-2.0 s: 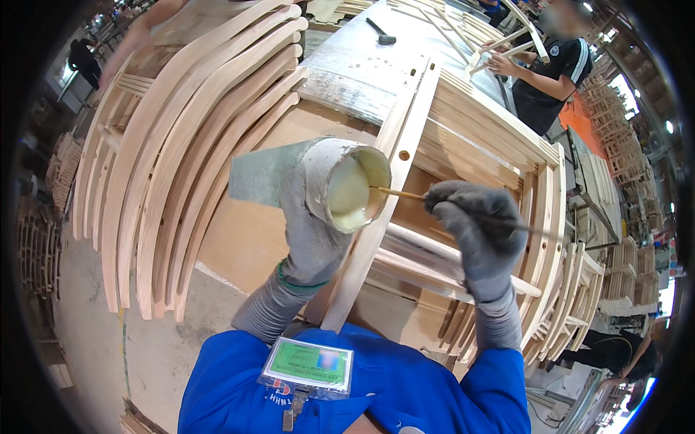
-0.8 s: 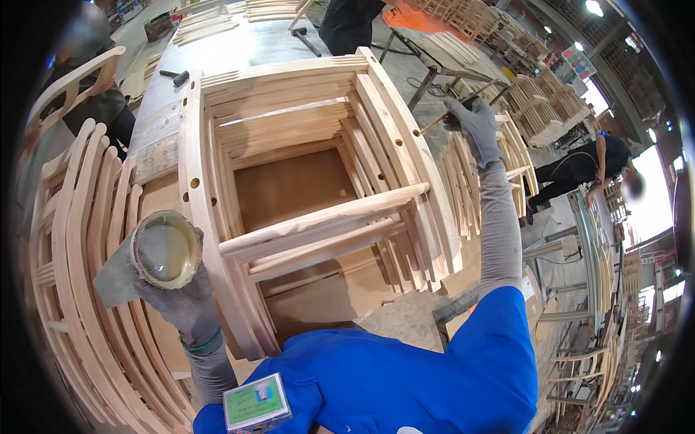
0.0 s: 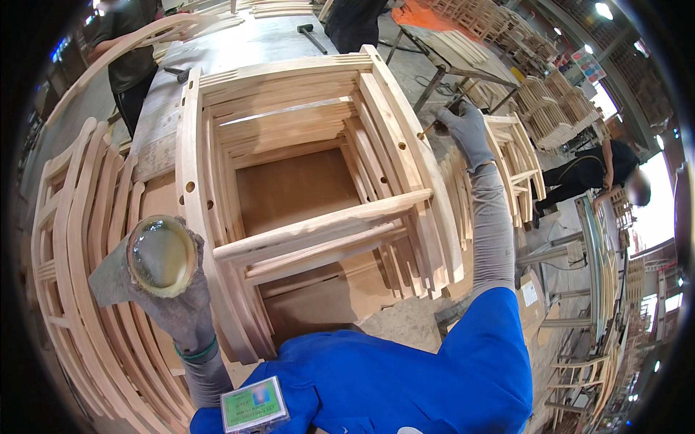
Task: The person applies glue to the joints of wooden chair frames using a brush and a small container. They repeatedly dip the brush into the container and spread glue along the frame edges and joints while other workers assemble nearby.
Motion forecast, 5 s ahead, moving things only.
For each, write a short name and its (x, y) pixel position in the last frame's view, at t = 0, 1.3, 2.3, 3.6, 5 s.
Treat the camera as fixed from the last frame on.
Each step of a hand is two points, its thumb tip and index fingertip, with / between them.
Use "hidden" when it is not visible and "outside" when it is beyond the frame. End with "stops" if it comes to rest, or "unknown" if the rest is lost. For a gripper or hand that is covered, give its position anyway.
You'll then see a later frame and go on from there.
glue cup with flat metal blade: (159, 257) (136, 261) (160, 227) (162, 228) (145, 272)
thin wooden glue brush: (448, 109) (233, 274) (203, 38) (178, 52) (231, 300)
left hand: (131, 270)/(144, 230) (119, 292)/(122, 234) (139, 248)/(142, 218) (140, 251)/(147, 218) (187, 269)/(123, 286)
right hand: (440, 108)/(441, 113) (243, 281)/(243, 269) (193, 28)/(203, 31) (170, 65)/(178, 63) (242, 311)/(236, 294)

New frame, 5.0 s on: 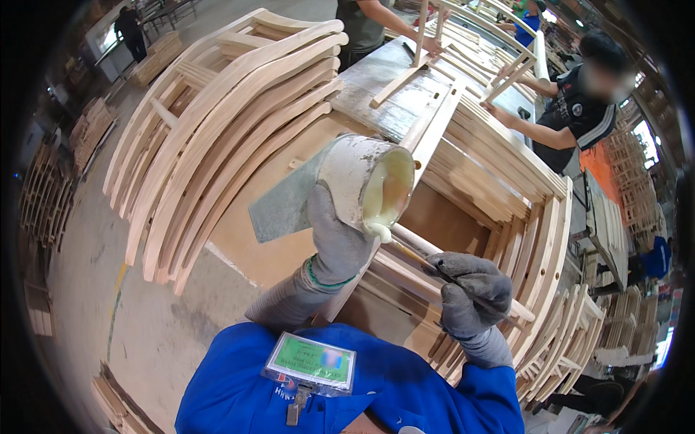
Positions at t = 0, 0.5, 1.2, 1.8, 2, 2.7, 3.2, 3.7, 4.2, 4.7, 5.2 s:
glue cup with flat metal blade: (356, 184) (335, 159) (304, 154) (311, 152) (314, 157) (262, 204) (140, 260) (101, 257) (108, 237) (104, 231) (100, 241)
thin wooden glue brush: (445, 278) (605, 187) (594, 185) (592, 185) (592, 186) (511, 204) (203, 256) (103, 256) (116, 257) (122, 259) (142, 133)
left hand: (389, 218)/(325, 171) (301, 157)/(320, 136) (287, 152)/(304, 135) (299, 149)/(315, 133) (297, 154)/(315, 136) (233, 210)/(261, 181) (165, 283)/(126, 254) (113, 275)/(93, 248) (123, 248)/(97, 242) (117, 248)/(95, 229) (111, 249)/(91, 239)
right hand: (440, 290)/(462, 278) (606, 177)/(604, 180) (590, 177)/(591, 183) (588, 178)/(589, 186) (588, 177)/(586, 184) (578, 205)/(579, 196) (203, 265)/(193, 244) (103, 267)/(98, 255) (118, 268)/(114, 258) (123, 264)/(121, 254) (138, 134)/(143, 133)

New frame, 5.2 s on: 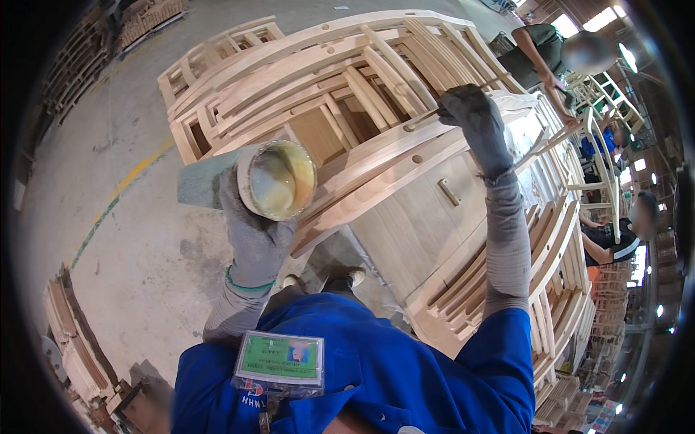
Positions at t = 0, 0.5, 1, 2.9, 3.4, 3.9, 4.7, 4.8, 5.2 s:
glue cup with flat metal blade: (268, 180) (251, 177) (252, 175) (248, 125) (226, 124) (226, 114) (270, 86) (266, 88) (278, 74)
thin wooden glue brush: (456, 102) (445, 105) (437, 100) outside (326, 2) (320, 2) (389, 52) (386, 68) (402, 101)
left hand: (299, 209)/(235, 164) (281, 199)/(221, 164) (280, 199)/(218, 162) (278, 139)/(222, 114) (252, 123)/(210, 116) (226, 116)/(213, 105) (303, 103)/(233, 84) (301, 110)/(222, 86) (312, 103)/(232, 67)
right hand: (451, 97)/(447, 98) (428, 100)/(433, 109) (419, 98)/(427, 107) outside (317, 3)/(323, 4) (312, 7)/(317, 7) (352, 63)/(354, 42) (351, 84)/(353, 65) (398, 122)/(401, 97)

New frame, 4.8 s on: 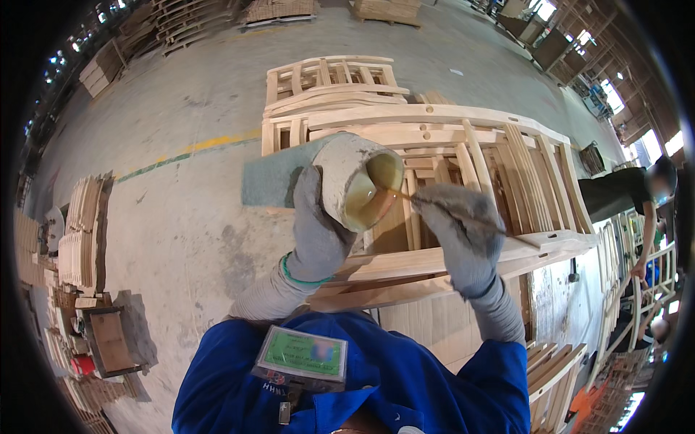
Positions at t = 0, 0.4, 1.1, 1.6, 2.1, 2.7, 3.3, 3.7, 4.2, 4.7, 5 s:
glue cup with flat metal blade: (347, 180) (361, 174) (371, 155) (337, 157) (335, 159) (341, 157) (424, 188) (407, 180) (438, 202) (392, 183) (390, 180)
thin wooden glue brush: (458, 215) (457, 253) (560, 120) (542, 117) (524, 107) (541, 116) (518, 231) (465, 300) (489, 287) (582, 225) (575, 210)
left hand: (371, 211)/(308, 163) (384, 209)/(320, 153) (371, 165)/(357, 137) (307, 146)/(324, 135) (304, 147)/(325, 135) (308, 143)/(331, 130) (432, 222)/(404, 157) (424, 220)/(377, 160) (441, 241)/(410, 181) (400, 205)/(375, 158) (397, 205)/(376, 158)
right hand: (420, 217)/(430, 199) (445, 270)/(457, 251) (562, 112)/(558, 115) (540, 109)/(537, 113) (516, 105)/(518, 107) (532, 112)/(533, 113) (492, 226)/(509, 219) (453, 316)/(475, 311) (498, 294)/(500, 283) (589, 212)/(585, 218) (570, 208)/(569, 214)

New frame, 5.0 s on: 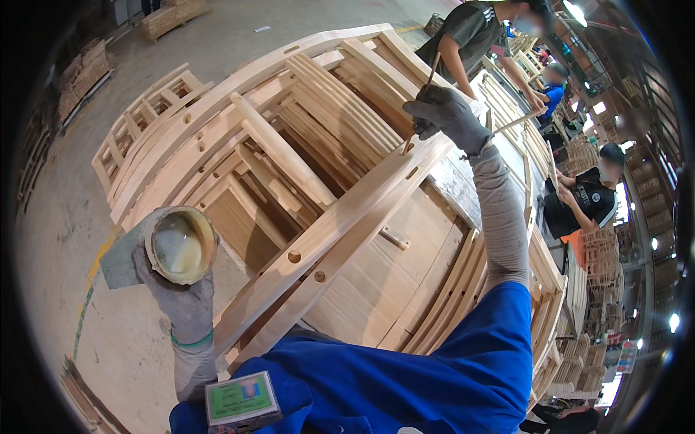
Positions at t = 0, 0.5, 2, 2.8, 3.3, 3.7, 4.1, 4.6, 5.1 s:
glue cup with flat metal blade: (175, 246) (174, 247) (191, 352) (406, 386) (507, 361) (519, 348) (503, 326) (461, 304) (458, 295)
thin wooden glue brush: (421, 103) (419, 99) (505, 317) (489, 396) (542, 386) (522, 385) (519, 368) (545, 286) (537, 277)
left hand: (202, 259)/(146, 242) (196, 259)/(150, 239) (214, 363)/(166, 342) (391, 396)/(420, 364) (506, 357)/(514, 340) (514, 356)/(524, 329) (493, 323)/(505, 306) (447, 300)/(459, 282) (446, 290)/(456, 273)
right hand: (412, 105)/(416, 111) (410, 112)/(414, 116) (484, 322)/(493, 306) (482, 394)/(494, 391) (534, 381)/(542, 380) (514, 386)/(526, 382) (520, 371)/(527, 367) (541, 284)/(540, 282) (530, 275)/(528, 279)

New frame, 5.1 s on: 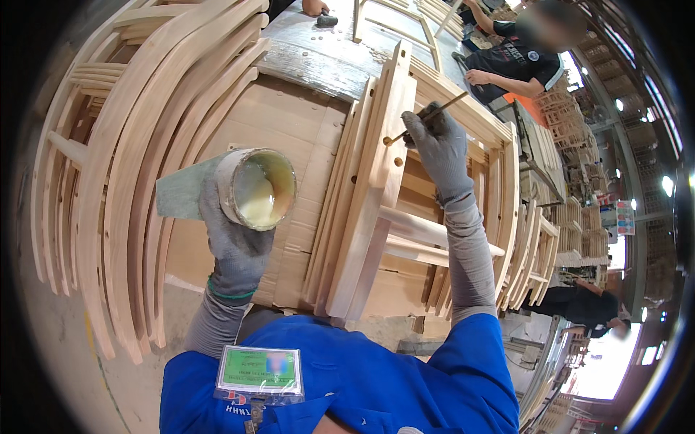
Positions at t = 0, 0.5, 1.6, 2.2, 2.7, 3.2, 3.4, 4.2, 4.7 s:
glue cup with flat metal blade: (250, 189) (251, 202) (390, 227) (346, 203) (343, 205) (352, 217) (387, 224) (424, 225) (412, 196)
thin wooden glue brush: (427, 117) (437, 118) (475, 306) (544, 211) (537, 205) (543, 209) (546, 220) (502, 260) (476, 252)
left hand: (207, 190)/(235, 158) (204, 203)/(237, 170) (341, 253)/(353, 195) (320, 218)/(327, 175) (315, 225)/(319, 176) (316, 236)/(333, 186) (350, 235)/(379, 192) (371, 229)/(414, 180) (377, 210)/(401, 157)
right hand: (408, 116)/(415, 124) (421, 119)/(421, 119) (470, 312)/(484, 303) (543, 206)/(540, 206) (535, 203)/(533, 203) (542, 208)/(540, 206) (552, 223)/(550, 218) (508, 267)/(518, 258) (484, 257)/(488, 248)

